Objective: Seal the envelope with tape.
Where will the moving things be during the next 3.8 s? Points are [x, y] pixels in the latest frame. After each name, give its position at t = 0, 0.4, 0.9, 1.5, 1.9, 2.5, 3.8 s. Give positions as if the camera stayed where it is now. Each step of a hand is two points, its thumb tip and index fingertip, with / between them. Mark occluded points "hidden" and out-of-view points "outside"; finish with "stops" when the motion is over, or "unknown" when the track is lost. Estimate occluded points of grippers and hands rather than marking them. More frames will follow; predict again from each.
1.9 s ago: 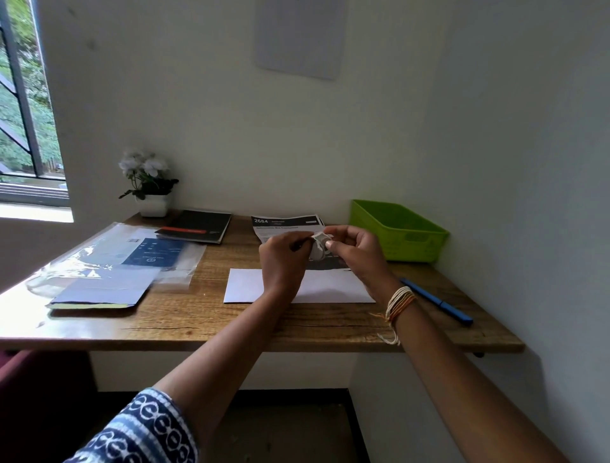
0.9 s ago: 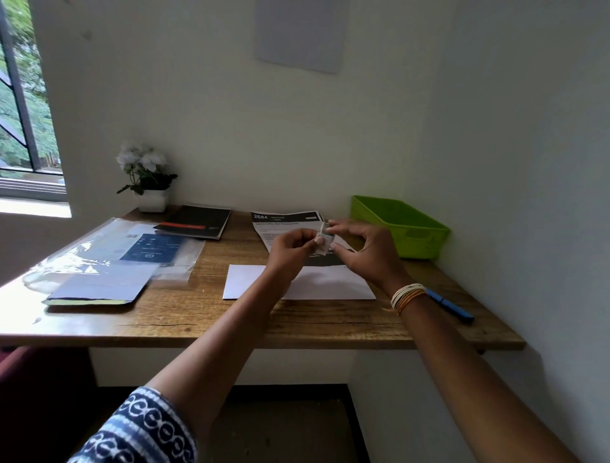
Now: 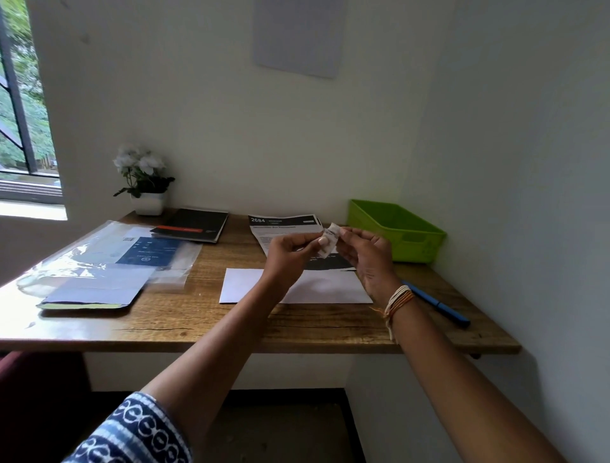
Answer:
small patterned tape roll: [326, 245] [330, 247] [335, 256] [332, 255] [362, 246] [418, 273] [415, 271]
small piece of tape: hidden hidden hidden [363, 231] [390, 235] [445, 245] [348, 270]
left hand: [324, 243]/[324, 233] [333, 255]/[329, 241] [336, 263]/[334, 253] [332, 263]/[330, 253] [356, 251]/[362, 248] [411, 273]/[412, 268] [336, 286]/[326, 276]
right hand: [339, 232]/[337, 230] [342, 229]/[338, 229] [350, 240]/[348, 240] [364, 232]/[361, 231] [392, 237]/[391, 237] [444, 244]/[447, 244] [358, 271]/[352, 270]

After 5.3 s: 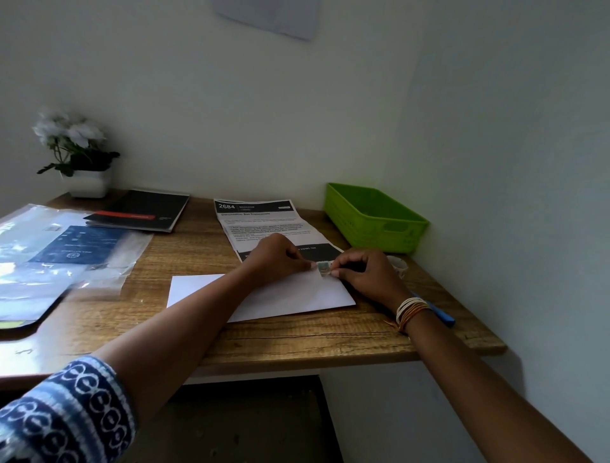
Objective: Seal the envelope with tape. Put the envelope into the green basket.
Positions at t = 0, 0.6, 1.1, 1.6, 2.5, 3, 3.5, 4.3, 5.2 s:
small piece of tape: [324, 267] [329, 270] [332, 266] [331, 269] [329, 256] [329, 256] [319, 215] hidden hidden
white envelope: [267, 298] [267, 298] [267, 298] [267, 298] [272, 295] [272, 293] [286, 280] [391, 197] [390, 222]
left hand: [316, 264]/[306, 269] [320, 266]/[303, 270] [319, 267]/[307, 268] [323, 262]/[305, 268] [321, 254]/[307, 255] [319, 253]/[307, 256] [297, 231]/[289, 244] [374, 191]/[364, 197] [306, 228]/[310, 224]
right hand: [332, 272]/[331, 268] [335, 275]/[330, 273] [338, 262]/[336, 256] [331, 265]/[335, 253] [326, 266]/[327, 263] [324, 267]/[325, 267] [335, 246]/[329, 243] [391, 186]/[395, 197] [335, 200]/[334, 204]

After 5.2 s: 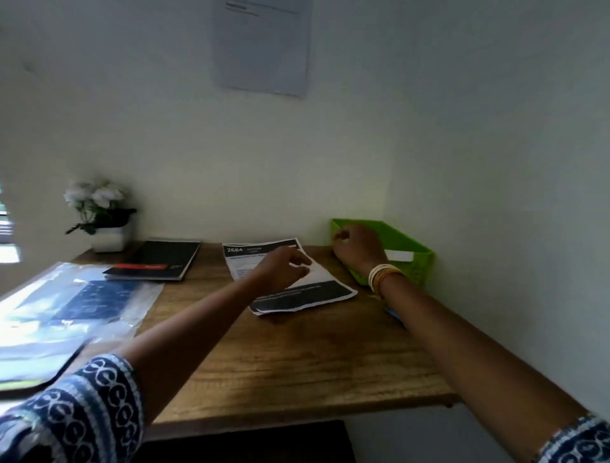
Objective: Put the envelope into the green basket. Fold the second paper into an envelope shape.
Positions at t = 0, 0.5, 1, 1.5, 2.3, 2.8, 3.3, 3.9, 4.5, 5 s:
printed sheet numbered 2684: [301, 282] [301, 282] [254, 277] [259, 274] [260, 277] [236, 289] [230, 327] [233, 324] [240, 319] [236, 327]
left hand: [307, 269]/[312, 263] [230, 307]/[241, 293] [243, 310]/[245, 291] [244, 305]/[249, 288] [248, 308]/[256, 293] [211, 268]/[224, 282] [185, 278]/[192, 279] [181, 299]/[193, 285] [188, 283]/[188, 266] [228, 309]/[237, 303]
right hand: [334, 239]/[334, 243] [249, 311]/[260, 302] [271, 290]/[273, 287] [284, 283]/[285, 278] [293, 284]/[296, 272] [299, 296]/[297, 294] [347, 326]/[342, 332] [280, 297]/[267, 293] [255, 319]/[255, 300] [254, 289]/[259, 320]

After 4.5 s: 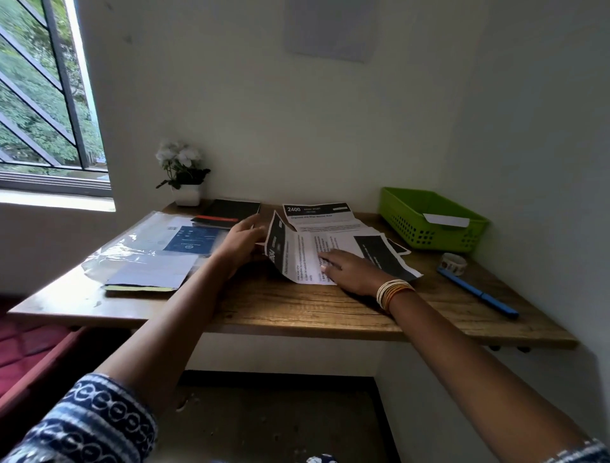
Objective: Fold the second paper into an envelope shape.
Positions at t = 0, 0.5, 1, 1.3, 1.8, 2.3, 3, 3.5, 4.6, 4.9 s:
left hand: [267, 230]/[264, 217] [299, 254]/[305, 251] [296, 237]/[292, 224] [294, 247]/[287, 223] [302, 254]/[315, 236] [295, 253]/[306, 239] [297, 243]/[288, 223] [297, 228]/[287, 211] [314, 270]/[322, 258] [307, 270]/[309, 253]
right hand: [321, 265]/[318, 251] [324, 237]/[326, 264] [328, 243]/[326, 255] [322, 255]/[327, 243] [328, 228]/[323, 253] [340, 261]/[338, 250] [327, 256]/[324, 247] [318, 245]/[315, 265] [341, 257]/[336, 250] [325, 277]/[345, 259]

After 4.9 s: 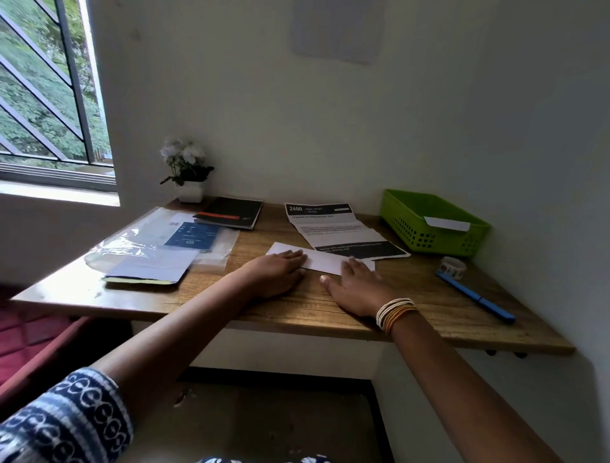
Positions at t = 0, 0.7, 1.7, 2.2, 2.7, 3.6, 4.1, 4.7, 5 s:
printed sheet numbered 2684: [322, 262] [341, 265] stops
white envelope with yellow strip: [152, 266] [152, 266] [151, 236] [224, 180] [253, 178] [237, 239] [225, 231] [221, 226] [221, 224]
left hand: [305, 269]/[308, 252] [228, 269]/[238, 252] [104, 231]/[132, 232] [160, 275]/[159, 249] [165, 208]/[169, 208] [242, 242]/[213, 208] [251, 266]/[250, 243] [259, 261]/[252, 230] [254, 255]/[254, 233]
right hand: [323, 276]/[344, 259] [260, 275]/[260, 258] [161, 244]/[160, 243] [248, 154]/[248, 152] [304, 164]/[300, 167] [268, 251]/[256, 241] [266, 264]/[264, 239] [273, 252]/[272, 241] [273, 253]/[272, 242]

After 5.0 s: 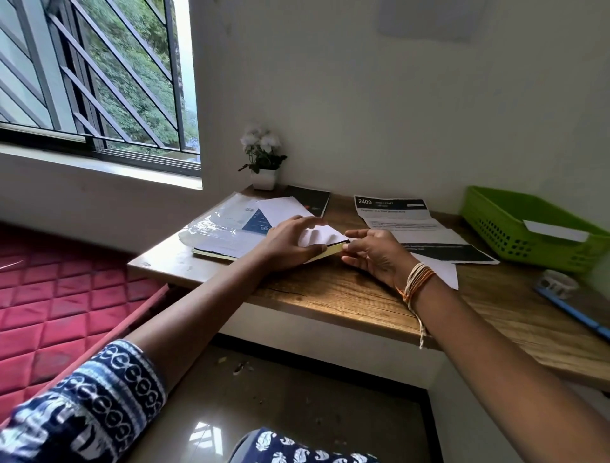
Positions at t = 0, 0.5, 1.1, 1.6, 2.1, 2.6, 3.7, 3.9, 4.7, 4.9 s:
printed sheet numbered 2684: [439, 270] [439, 270] [439, 270] [400, 273] [396, 249] [361, 262] [354, 240] [344, 237] hidden hidden
white envelope with yellow strip: [294, 213] [311, 220] [320, 217] [312, 215] [305, 206] [311, 209] [332, 211] [322, 211] [328, 212] [332, 213]
left hand: [326, 247]/[326, 224] [314, 243]/[317, 236] [306, 233]/[314, 229] [313, 237]/[316, 234] [311, 232]/[318, 232] [326, 233]/[326, 230] [332, 234]/[338, 210] [325, 232]/[332, 206] [328, 230]/[336, 209] [328, 231]/[336, 209]
right hand: [345, 247]/[343, 235] [343, 250]/[343, 239] [358, 240]/[362, 232] [358, 257]/[385, 247] [370, 223]/[377, 227] [340, 239]/[351, 235] [349, 236]/[355, 236] [355, 233]/[362, 230] [347, 233]/[359, 218] [346, 237]/[355, 221]

